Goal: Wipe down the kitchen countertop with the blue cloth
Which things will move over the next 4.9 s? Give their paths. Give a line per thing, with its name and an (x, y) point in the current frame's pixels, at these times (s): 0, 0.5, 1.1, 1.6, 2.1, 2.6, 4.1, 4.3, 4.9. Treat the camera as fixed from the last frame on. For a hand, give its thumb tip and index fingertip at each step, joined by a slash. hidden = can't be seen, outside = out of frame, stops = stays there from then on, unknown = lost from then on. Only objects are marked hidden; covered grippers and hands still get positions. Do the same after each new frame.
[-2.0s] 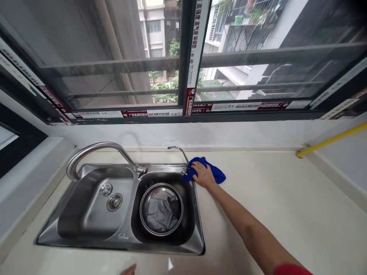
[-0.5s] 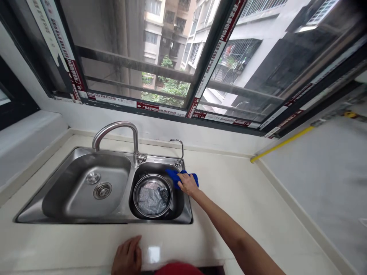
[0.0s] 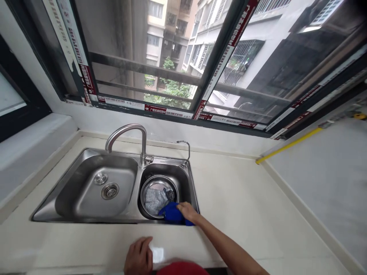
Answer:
blue cloth: (174, 214) (159, 226) (130, 251) outside outside outside (140, 250) (132, 253) (146, 242)
left hand: (146, 248)/(151, 238) (146, 252)/(153, 243) (108, 261)/(126, 242) unknown

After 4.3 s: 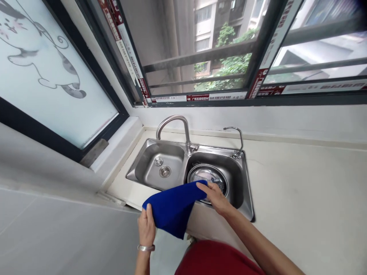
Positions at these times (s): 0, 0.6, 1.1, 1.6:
blue cloth: (174, 206) (184, 203) (249, 186) (303, 202)
left hand: (152, 203)/(152, 216) (160, 194)/(152, 184) (216, 174)/(222, 170) (255, 205)/(263, 202)
right hand: (198, 183)/(198, 192) (208, 180)/(205, 171) (301, 175)/(289, 175) outside/(361, 242)

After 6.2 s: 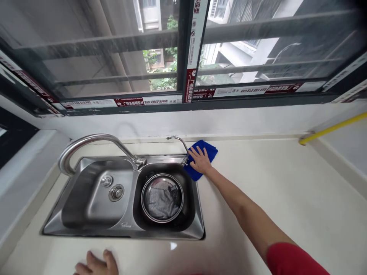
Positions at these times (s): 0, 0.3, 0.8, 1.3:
blue cloth: (200, 159) (201, 162) (205, 189) (211, 232)
right hand: (192, 162)/(188, 151) (193, 166)/(188, 157) (199, 194)/(193, 187) (209, 241)/(198, 230)

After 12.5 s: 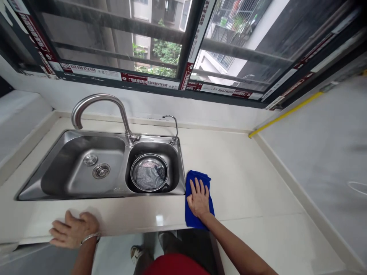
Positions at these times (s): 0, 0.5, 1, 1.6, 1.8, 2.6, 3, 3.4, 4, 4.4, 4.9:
blue cloth: (198, 199) (191, 169) (188, 148) (187, 147) (187, 150) (195, 197) (184, 208) (147, 215) (118, 208) (121, 199) (122, 185)
right hand: (191, 196)/(191, 179) (184, 166)/(185, 155) (182, 146)/(182, 138) (180, 146)/(178, 141) (180, 150)/(178, 145) (189, 195)/(182, 189) (175, 204)/(173, 193) (136, 214)/(136, 196) (103, 210)/(98, 199) (106, 196)/(106, 187) (112, 185)/(109, 177)

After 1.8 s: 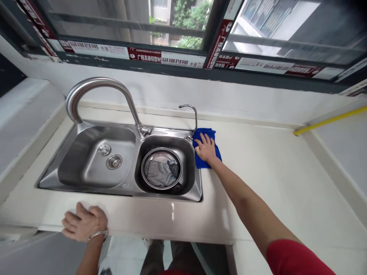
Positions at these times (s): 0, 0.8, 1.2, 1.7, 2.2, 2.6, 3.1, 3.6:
blue cloth: (206, 147) (211, 205) (197, 216) (155, 219) (125, 207) (129, 196) (131, 180) (134, 166)
right hand: (197, 147)/(195, 140) (204, 202)/(196, 193) (187, 210)/(185, 197) (143, 216)/(144, 196) (110, 208)/(106, 195) (114, 193)/(115, 182) (121, 180)/(119, 171) (134, 154)/(145, 148)

